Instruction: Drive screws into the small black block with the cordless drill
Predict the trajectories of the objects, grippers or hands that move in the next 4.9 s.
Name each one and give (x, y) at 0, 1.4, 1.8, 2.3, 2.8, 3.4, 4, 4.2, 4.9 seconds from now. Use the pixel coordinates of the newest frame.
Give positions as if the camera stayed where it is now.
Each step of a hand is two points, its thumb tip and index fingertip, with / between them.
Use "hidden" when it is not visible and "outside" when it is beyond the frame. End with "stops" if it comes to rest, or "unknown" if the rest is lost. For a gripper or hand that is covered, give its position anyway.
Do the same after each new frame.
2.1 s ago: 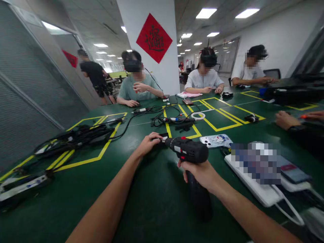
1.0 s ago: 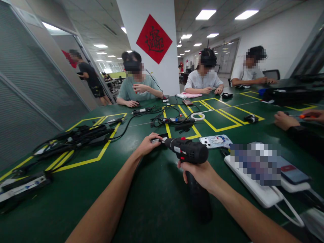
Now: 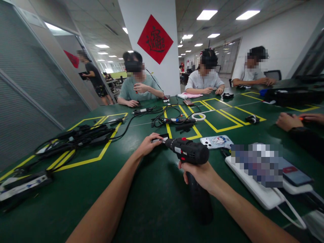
black and red cordless drill: (193, 161) (194, 164) (194, 162) (193, 163) (192, 164) (192, 164) (190, 164) (189, 165) (187, 167)
right hand: (182, 166)/(179, 167) (185, 172)/(181, 172) (184, 171)/(181, 171) (183, 171)/(181, 175) (182, 172)/(181, 171) (182, 172)/(179, 172) (180, 173)/(178, 170) (178, 172)/(177, 169) (177, 178)/(173, 166)

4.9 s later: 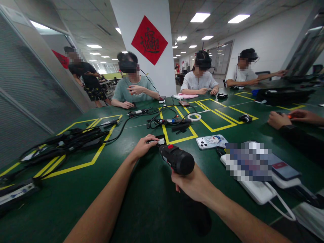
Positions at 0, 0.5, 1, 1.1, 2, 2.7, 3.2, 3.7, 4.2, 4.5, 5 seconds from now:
right hand: (173, 179)/(169, 168) (173, 177)/(170, 174) (175, 176)/(173, 176) (175, 176)/(173, 175) stops

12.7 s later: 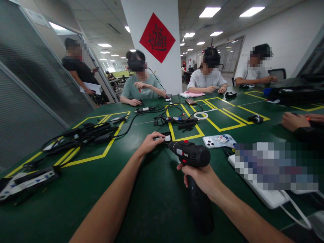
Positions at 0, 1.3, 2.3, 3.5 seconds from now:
black and red cordless drill: (194, 162) (195, 162) (168, 181) (180, 179)
right hand: (183, 169)/(180, 168) (183, 169)/(180, 171) (174, 202)/(171, 163) (179, 133)/(176, 133)

